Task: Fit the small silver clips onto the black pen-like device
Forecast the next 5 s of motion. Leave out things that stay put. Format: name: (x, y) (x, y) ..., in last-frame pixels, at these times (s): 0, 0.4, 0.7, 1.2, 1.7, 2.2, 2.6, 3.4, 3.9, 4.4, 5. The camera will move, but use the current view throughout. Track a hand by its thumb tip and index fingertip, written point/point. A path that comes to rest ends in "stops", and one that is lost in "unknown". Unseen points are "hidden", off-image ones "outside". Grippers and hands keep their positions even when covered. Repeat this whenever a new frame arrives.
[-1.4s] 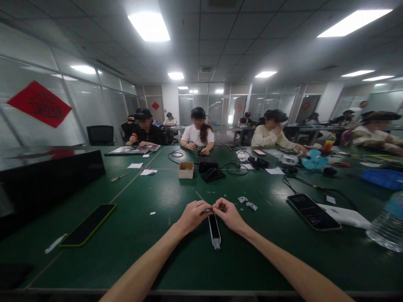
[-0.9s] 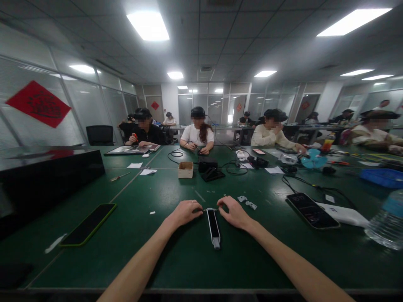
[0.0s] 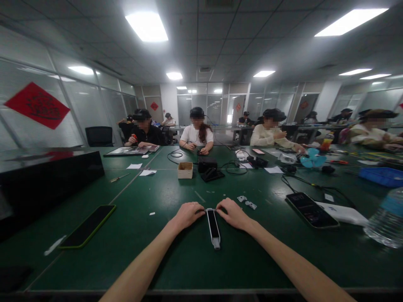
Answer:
left hand: (204, 212)/(205, 212) (204, 213)/(204, 211) (204, 214)/(204, 211) (205, 215)/(205, 211) (206, 215)/(205, 210) (206, 210)/(204, 204) (210, 212)/(212, 207) (202, 213)/(203, 212) stops
right hand: (218, 210)/(217, 211) (233, 197)/(231, 197) (233, 203)/(233, 203) (231, 203)/(233, 205) (230, 202)/(233, 204) (225, 200)/(225, 203) (214, 208)/(213, 212) (221, 209)/(219, 210) (219, 211)/(218, 211) (224, 202)/(222, 198) (225, 203)/(222, 199)

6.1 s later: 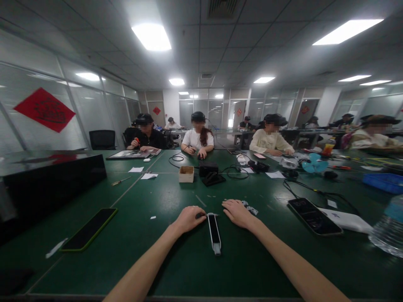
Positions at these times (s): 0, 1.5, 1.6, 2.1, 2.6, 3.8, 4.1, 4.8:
right hand: (224, 210)/(221, 206) (232, 207)/(232, 209) (232, 207)/(231, 209) (232, 208)/(231, 209) (231, 208)/(230, 210) (215, 214)/(213, 214) (221, 211)/(218, 211) (221, 215)/(218, 217)

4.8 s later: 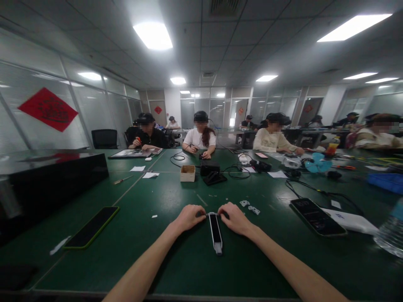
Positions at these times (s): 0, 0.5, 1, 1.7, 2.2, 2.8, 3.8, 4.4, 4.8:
small silver metal clip: (244, 203) (244, 203) (244, 203) (244, 203) (244, 203) (243, 202) (210, 212) (203, 212) (202, 214)
left hand: (205, 217)/(206, 216) (207, 216)/(207, 216) (207, 216)/(208, 215) (206, 217)/(207, 215) (207, 216)/(206, 215) (207, 217)/(207, 215) (211, 212)/(211, 209) (202, 208)/(203, 210) (202, 209)/(203, 211)
right hand: (222, 214)/(219, 215) (222, 215)/(219, 216) (224, 210)/(223, 210) (250, 206)/(247, 204) (255, 199)/(253, 202) (248, 203)/(247, 204) (216, 216)/(211, 216) (222, 213)/(220, 214) (222, 216)/(221, 216)

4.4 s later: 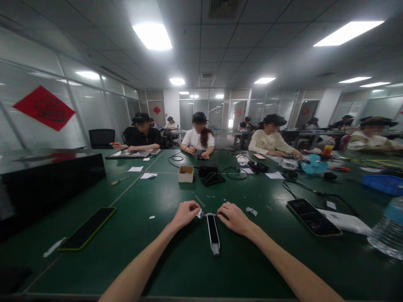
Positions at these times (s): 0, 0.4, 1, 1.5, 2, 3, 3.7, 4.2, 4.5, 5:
small silver metal clip: (252, 211) (252, 211) (252, 211) (248, 207) (244, 204) (217, 215) (218, 217) stops
left hand: (199, 209)/(200, 211) (200, 211)/(200, 213) (201, 215)/(202, 215) (201, 218)/(202, 217) stops
right hand: (219, 215)/(218, 215) (219, 217)/(218, 218) (218, 217)/(217, 217) (240, 204)/(241, 205) (245, 206)/(246, 208) (215, 218)/(215, 215) (230, 201)/(227, 201) (237, 210)/(236, 207) (236, 210)/(235, 211) (219, 216)/(217, 217)

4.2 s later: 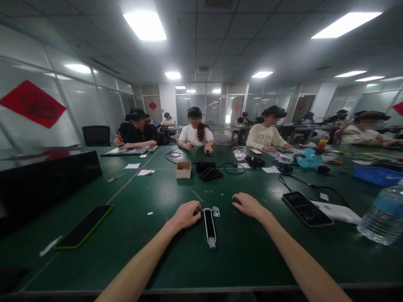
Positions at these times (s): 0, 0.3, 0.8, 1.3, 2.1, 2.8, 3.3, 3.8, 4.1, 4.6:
left hand: (200, 214)/(200, 212) (199, 214)/(200, 212) (199, 214)/(200, 213) (199, 214)/(200, 213) (199, 214)/(200, 213) (200, 214)/(200, 212) (199, 213)/(200, 212) (202, 210)/(201, 210) (208, 215)/(207, 213) (207, 211)/(208, 210)
right hand: (235, 204)/(233, 202) (233, 204)/(232, 205) (216, 210)/(215, 212) (217, 209)/(214, 210) (217, 212)/(214, 210) (239, 212)/(236, 211) (236, 214)/(235, 215) (222, 210)/(221, 210) (213, 212)/(212, 211) (212, 211)/(210, 210)

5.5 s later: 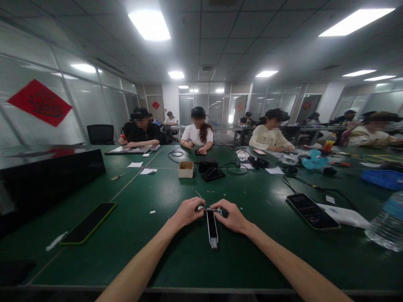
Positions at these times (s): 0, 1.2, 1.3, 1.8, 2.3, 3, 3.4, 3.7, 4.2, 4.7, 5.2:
right hand: (216, 213)/(211, 209) (219, 212)/(219, 213) (220, 211)/(219, 212) (243, 209)/(240, 208) (228, 209)/(227, 208) (220, 211)/(218, 210) (219, 211)/(217, 210) (219, 210)/(217, 211) (219, 209)/(218, 210) (219, 212)/(217, 206) (225, 209)/(219, 204)

